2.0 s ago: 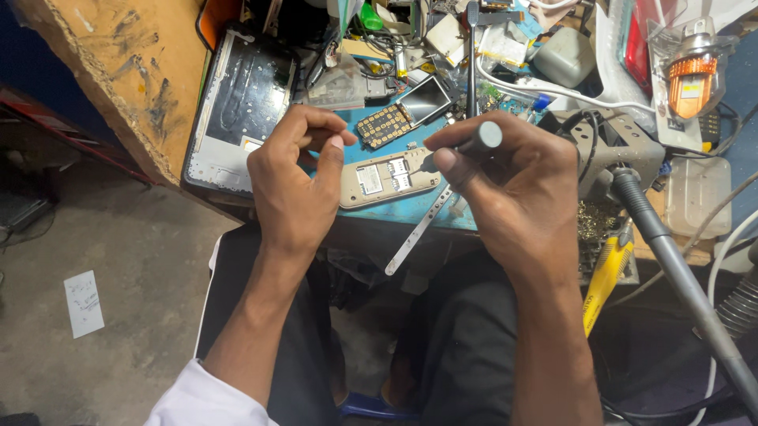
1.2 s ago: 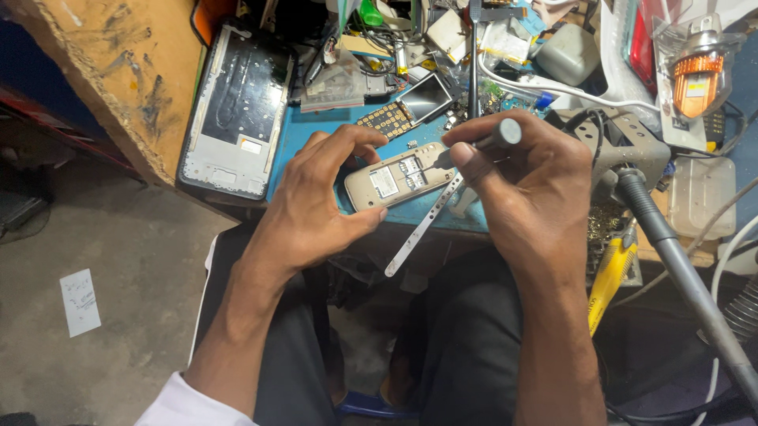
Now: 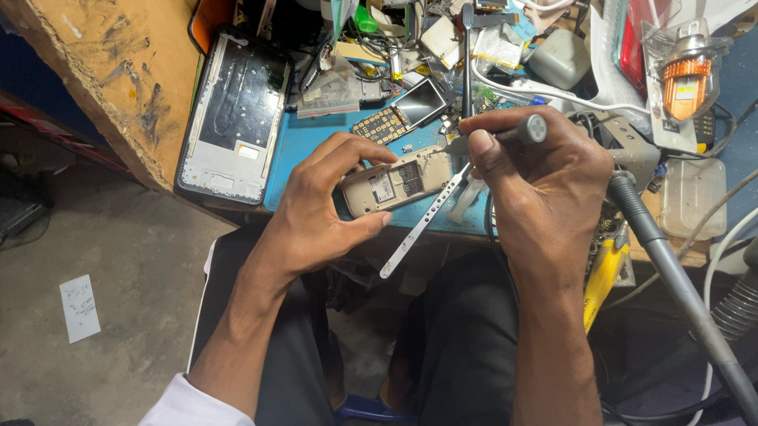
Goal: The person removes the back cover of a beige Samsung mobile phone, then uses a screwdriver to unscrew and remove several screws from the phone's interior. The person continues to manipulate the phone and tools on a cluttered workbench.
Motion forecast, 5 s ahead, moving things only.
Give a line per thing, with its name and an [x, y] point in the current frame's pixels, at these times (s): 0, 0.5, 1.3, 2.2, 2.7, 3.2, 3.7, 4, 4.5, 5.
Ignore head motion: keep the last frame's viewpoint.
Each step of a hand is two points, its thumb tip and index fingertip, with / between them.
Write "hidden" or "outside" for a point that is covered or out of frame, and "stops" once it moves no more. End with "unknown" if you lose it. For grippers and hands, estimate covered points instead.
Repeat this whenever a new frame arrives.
beige Samsung phone: [397, 181] [393, 185] [362, 127] [388, 191] [367, 185] [374, 189] [379, 190] stops
gray precision screwdriver: [499, 138] [525, 132] [427, 167] [448, 164] [507, 126] [503, 138] [492, 143] [484, 143] [485, 142] [501, 141]
left hand: [384, 217]/[391, 160] [380, 185]/[385, 158] [369, 154]/[333, 91] [373, 214]/[389, 155] [379, 228]/[361, 162] [379, 220]/[375, 165] [383, 220]/[381, 166] stops
right hand: [468, 133]/[472, 124] [497, 117]/[503, 108] [400, 166]/[410, 163] [432, 174]/[427, 160] [480, 123]/[489, 125] [478, 124]/[486, 130] [469, 135]/[473, 131] [459, 138]/[465, 131] [464, 136]/[469, 134] [472, 132]/[484, 131]

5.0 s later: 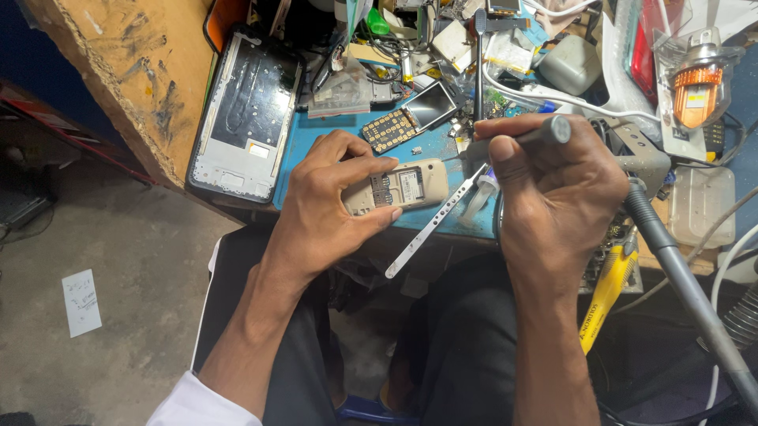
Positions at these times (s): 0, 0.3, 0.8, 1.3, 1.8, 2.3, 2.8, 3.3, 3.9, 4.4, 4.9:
gray precision screwdriver: [516, 143] [500, 147] [515, 142] [523, 141] [530, 139] [528, 140] [495, 148] [496, 147] [466, 158] [481, 151] [487, 150]
left hand: [397, 215]/[393, 163] [396, 212]/[390, 162] [396, 214]/[394, 165] [402, 216]/[403, 171] [396, 212]/[397, 163] [396, 206]/[392, 159] [392, 211]/[396, 157] [388, 209]/[387, 128] [390, 212]/[385, 128] [382, 207]/[382, 122] [380, 207]/[377, 123]
right hand: [488, 134]/[499, 133] [476, 142]/[485, 134] [493, 134]/[499, 134] [497, 132]/[510, 126] [506, 127]/[518, 127] [503, 124]/[517, 123] [471, 142]/[479, 135] [475, 144]/[481, 135] [444, 156]/[451, 143] [458, 151]/[469, 138] [464, 147]/[477, 140]

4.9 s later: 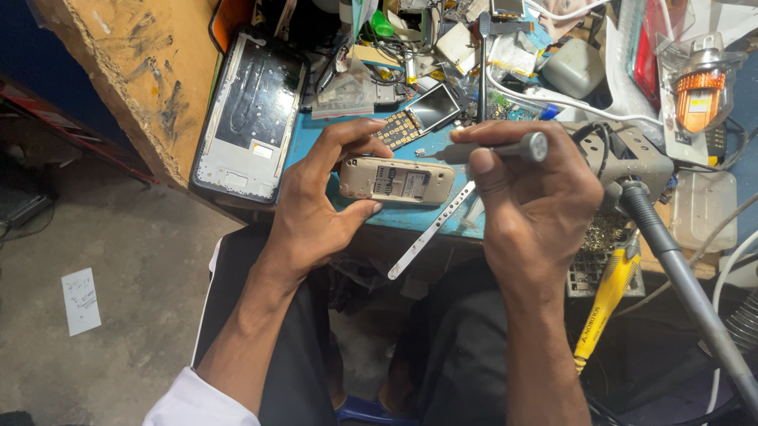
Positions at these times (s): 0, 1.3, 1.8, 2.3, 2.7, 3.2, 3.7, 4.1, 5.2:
gray precision screwdriver: [490, 151] [518, 148] [505, 151] [503, 150] [453, 168] [451, 166] [425, 178] [416, 178] [412, 178]
left hand: [382, 207]/[381, 123] [385, 206]/[382, 140] [387, 208]/[382, 140] [393, 210]/[385, 140] [403, 223]/[393, 140] [393, 221]/[393, 141] stops
right hand: [467, 148]/[481, 142] [498, 141]/[506, 139] [481, 146]/[493, 142] [479, 142]/[492, 136] [432, 171]/[441, 161] [432, 173]/[437, 157] [414, 189]/[409, 173] [402, 189]/[399, 172] [395, 185]/[397, 172]

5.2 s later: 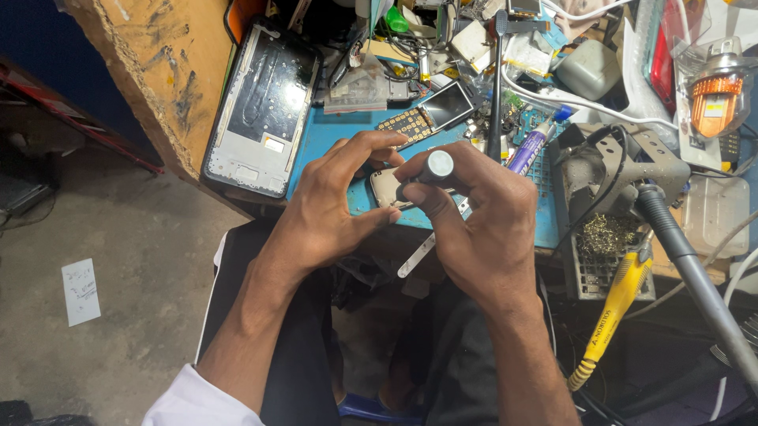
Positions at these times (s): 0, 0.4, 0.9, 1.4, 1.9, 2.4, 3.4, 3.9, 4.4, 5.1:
beige Samsung phone: [405, 183] [405, 184] [403, 184] [389, 188] [394, 186] [389, 190] [395, 187] [417, 180] [404, 184] [400, 189]
gray precision screwdriver: [425, 175] [427, 175] [425, 176] [423, 171] [423, 155] [426, 167] [433, 171] [469, 163] [442, 175] [435, 178]
left hand: [404, 221]/[404, 138] [405, 222]/[403, 137] [407, 223]/[403, 136] [415, 199]/[405, 162] [413, 208]/[402, 178] [408, 206]/[401, 183] [403, 218]/[386, 162] [408, 212]/[384, 165] stops
right hand: [407, 182]/[411, 168] [410, 183]/[411, 169] [407, 182]/[408, 168] [394, 179]/[417, 161] [398, 171]/[422, 153] [394, 177]/[408, 162] [395, 182]/[414, 177] [437, 153]/[446, 148] [416, 172]/[421, 160] [409, 178]/[412, 165]

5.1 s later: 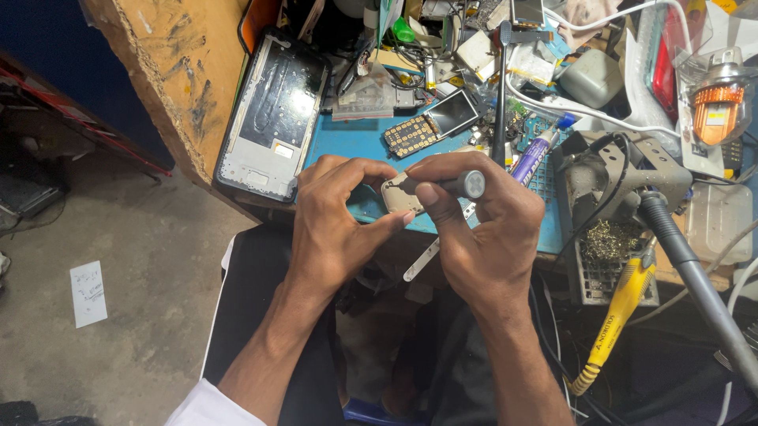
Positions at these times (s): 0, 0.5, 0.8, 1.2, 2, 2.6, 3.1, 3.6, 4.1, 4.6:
beige Samsung phone: [409, 195] [408, 196] [407, 196] [399, 201] [400, 202] [402, 192] [399, 194] [388, 193] stops
gray precision screwdriver: [444, 186] [444, 187] [443, 187] [437, 187] [418, 132] [426, 131] [425, 131] [393, 134] [411, 138] [393, 133]
left hand: [412, 220]/[394, 176] [412, 220]/[394, 176] [411, 219]/[394, 177] [413, 218]/[391, 177] [401, 174]/[388, 151] [400, 209]/[393, 155] [410, 207]/[378, 140] [401, 204]/[373, 145] [401, 198]/[371, 140] [399, 193]/[376, 139]
right hand: [418, 185]/[421, 172] [416, 186]/[422, 174] [418, 186]/[421, 176] [406, 184]/[412, 173] [381, 143]/[398, 136] [392, 146]/[398, 133] [394, 138]/[399, 117] [373, 145]/[379, 132] [372, 161]/[392, 145] [365, 151]/[397, 141]

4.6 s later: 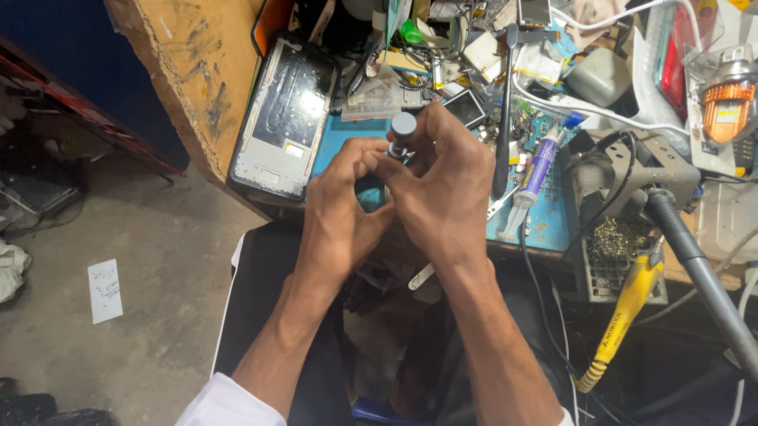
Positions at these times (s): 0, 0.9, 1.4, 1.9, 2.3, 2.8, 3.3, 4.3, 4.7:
beige Samsung phone: [390, 194] [401, 194] [438, 193] [428, 185] [421, 164] [437, 168] [444, 197] [399, 170] [381, 171]
gray precision screwdriver: [400, 135] [418, 138] [552, 126] [591, 155] [534, 167] [530, 165] [516, 169] [470, 195] [453, 202]
perforated metal tweezers: [424, 275] [424, 275] [424, 275] [463, 252] hidden hidden hidden hidden hidden
left hand: [406, 194]/[383, 140] [415, 207]/[387, 145] [419, 209]/[385, 139] [414, 209]/[357, 123] [405, 193]/[327, 128] [424, 207]/[355, 123] [425, 194]/[434, 160] [350, 149]/[386, 127] [344, 155]/[373, 100]
right hand: [372, 152]/[405, 142] [386, 159]/[397, 141] [498, 115]/[514, 117] [607, 136]/[565, 135] [494, 143]/[494, 141] [475, 160]/[482, 138] [464, 165]/[469, 132] [414, 198]/[421, 172] [401, 201]/[418, 174]

